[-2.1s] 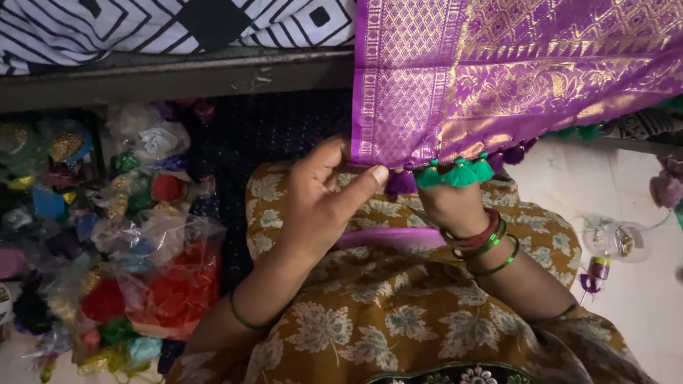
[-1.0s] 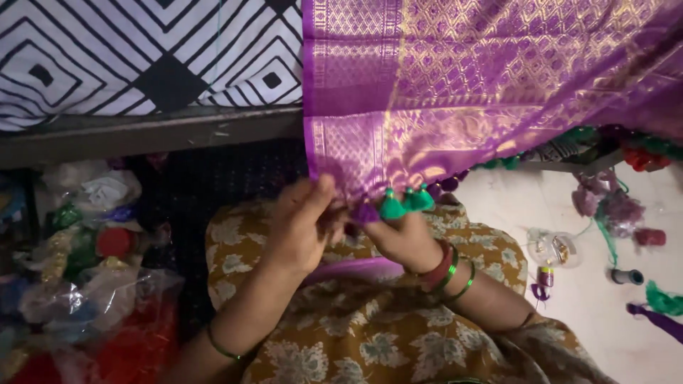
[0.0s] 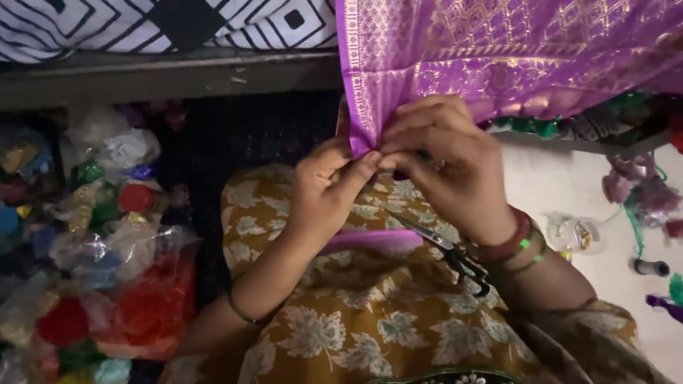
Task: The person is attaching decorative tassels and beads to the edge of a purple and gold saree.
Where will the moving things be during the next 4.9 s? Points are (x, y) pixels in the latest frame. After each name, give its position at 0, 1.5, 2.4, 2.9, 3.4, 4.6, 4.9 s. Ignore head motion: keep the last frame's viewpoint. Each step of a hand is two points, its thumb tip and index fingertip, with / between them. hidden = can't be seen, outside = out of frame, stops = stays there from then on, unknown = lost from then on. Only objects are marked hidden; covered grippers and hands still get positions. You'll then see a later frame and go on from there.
purple and gold saree: (491, 55) (484, 48) (472, 66) (523, 50) (527, 40) (543, 38) (547, 41)
pink comb: (371, 240) (371, 240) (371, 240) (371, 240) (371, 240) (442, 185) (448, 167)
purple tassel thread bundle: (376, 162) (408, 112) (357, 163) (351, 163) (366, 164) (369, 157) (375, 147)
left hand: (375, 159)/(381, 159) (363, 132)/(380, 134) (349, 159)/(360, 165) (350, 158)/(359, 159) (366, 152)/(370, 146) (377, 126)/(381, 131) (380, 129)/(384, 132)
right hand: (383, 157)/(388, 147) (498, 61)/(512, 72) (405, 151)/(376, 149) (369, 165)/(360, 156) (368, 162)/(361, 155) (428, 185)/(414, 183) (446, 174)/(420, 155)

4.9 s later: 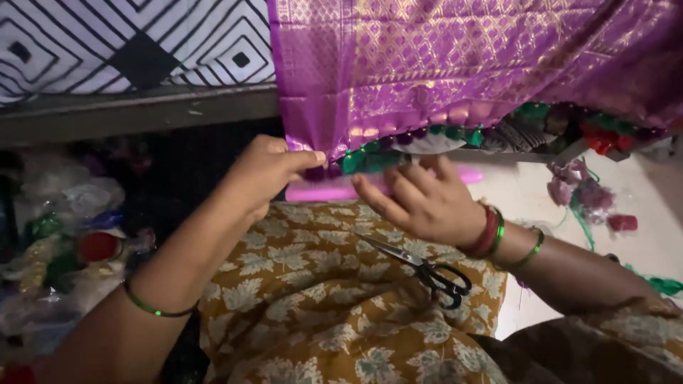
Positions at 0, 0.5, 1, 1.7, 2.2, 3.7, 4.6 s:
purple and gold saree: (448, 64) (400, 85) (398, 75) (435, 64) (430, 64) (441, 63) (437, 77)
pink comb: (379, 186) (359, 206) (330, 260) stops
purple tassel thread bundle: (317, 174) (304, 187) (308, 185) (321, 188) (324, 197) hidden hidden
left hand: (318, 157)/(324, 159) (308, 161)/(312, 168) (312, 185)/(318, 184) (318, 173)/(320, 173) (311, 181)/(300, 162) (327, 177)/(328, 171) (323, 175)/(324, 170)
right hand: (384, 191)/(355, 177) (364, 217)/(346, 203) (336, 186)/(333, 156) (327, 195)/(325, 188) (324, 170)/(316, 171) (444, 134)/(439, 139) (535, 79)/(528, 75)

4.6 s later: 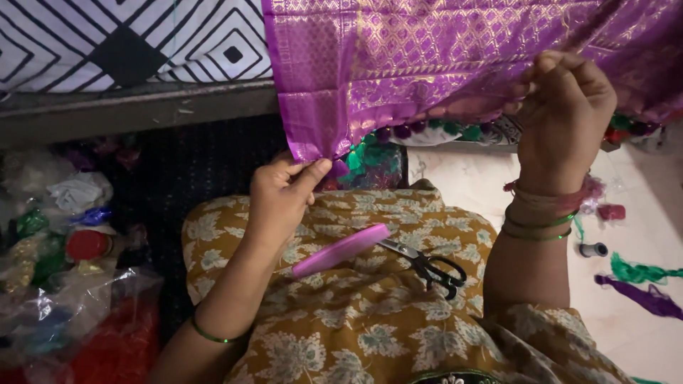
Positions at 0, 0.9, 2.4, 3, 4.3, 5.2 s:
purple and gold saree: (448, 62) (442, 65) (411, 53) (403, 50) (430, 47) (446, 51)
left hand: (327, 164)/(328, 159) (325, 165)/(326, 159) (319, 156)/(325, 164) (309, 153)/(321, 149) (312, 164)/(315, 156) (304, 178)/(305, 174)
right hand: (550, 66)/(543, 61) (567, 52)/(549, 52) (327, 201)/(312, 183) (331, 197)/(325, 184) (296, 150)/(279, 137) (360, 197)/(327, 190)

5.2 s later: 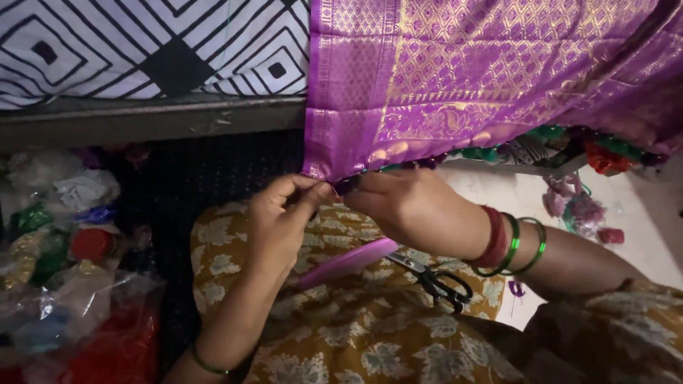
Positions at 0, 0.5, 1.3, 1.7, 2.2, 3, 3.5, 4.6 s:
purple and gold saree: (475, 75) (494, 66) (477, 72) (479, 73) (446, 79) (439, 87) (466, 75) (468, 78)
purple tassel thread bundle: hidden hidden hidden hidden (331, 185) (329, 193) (326, 199) (329, 190)
left hand: (324, 187)/(324, 183) (317, 191)/(320, 184) (326, 186)/(318, 181) (318, 190)/(316, 178) (334, 181)/(323, 172) (307, 178)/(306, 184) (323, 184)/(324, 179) (338, 197)/(333, 195)
right hand: (380, 210)/(349, 202) (333, 167)/(334, 162) (342, 180)/(341, 176) (334, 166)/(327, 160) (348, 169)/(342, 170) (344, 172)/(341, 173) (340, 179)/(339, 177) (339, 180)/(350, 177)

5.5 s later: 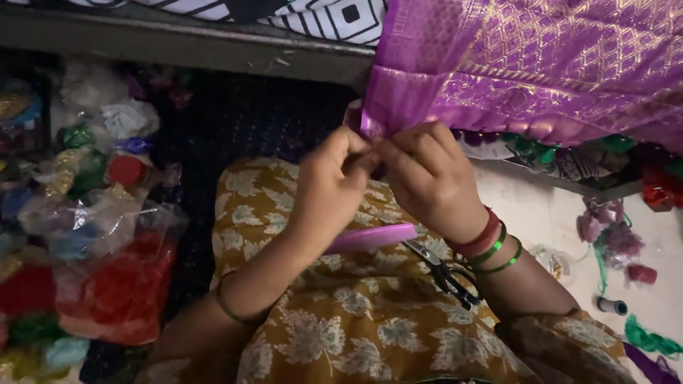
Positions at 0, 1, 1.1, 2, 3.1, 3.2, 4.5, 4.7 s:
purple and gold saree: (523, 66) (519, 71) (521, 72) (562, 70) (520, 74) (516, 74) (513, 82) (507, 80)
purple tassel thread bundle: (377, 169) (377, 156) (381, 161) (379, 167) hidden hidden (381, 177) (361, 169)
left hand: (379, 158)/(372, 160) (389, 180)/(381, 168) (391, 181)/(379, 172) (376, 157)/(369, 151) (387, 151)/(382, 148) (386, 152)/(381, 150) (369, 144)/(372, 152) (352, 148)/(346, 149)
right hand: (390, 161)/(379, 144) (394, 161)/(393, 159) (393, 161)/(399, 153) (420, 171)/(399, 151) (410, 149)/(413, 121) (401, 155)/(414, 120) (410, 157)/(421, 157) (404, 163)/(412, 162)

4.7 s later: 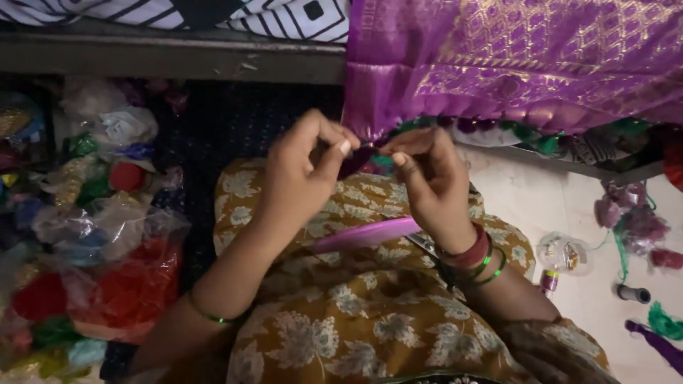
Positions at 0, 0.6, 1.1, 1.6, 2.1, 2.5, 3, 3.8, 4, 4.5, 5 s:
purple and gold saree: (502, 60) (493, 72) (509, 50) (548, 40) (511, 42) (504, 37) (527, 33) (537, 41) stops
black-handled scissors: (438, 256) (440, 248) (457, 280) (480, 277) (436, 215) (458, 208) (483, 187) (454, 172) (464, 210) (429, 273) (429, 273)
purple tassel thread bundle: (355, 161) (348, 140) (357, 108) (360, 106) (362, 122) (355, 121) (369, 118) (360, 158) (367, 157) (388, 154) hidden
left hand: (344, 141)/(338, 141) (337, 154)/(333, 152) (338, 120)/(336, 120) (344, 107)/(340, 103) (344, 130)/(340, 130) (341, 91)/(338, 86) (371, 122)/(380, 126) (365, 143)/(371, 150) (339, 142)/(347, 146) (384, 132)/(398, 134) (381, 171)/(374, 173)
right hand: (400, 153)/(408, 152) (433, 279)/(435, 255) (469, 323)/(479, 296) (482, 308)/(475, 291) (453, 262)/(458, 253) (467, 253)/(475, 250) (485, 239)/(510, 220) (469, 212)/(488, 194) (476, 245)/(489, 232) (413, 199)/(396, 180) (460, 166)/(471, 149)

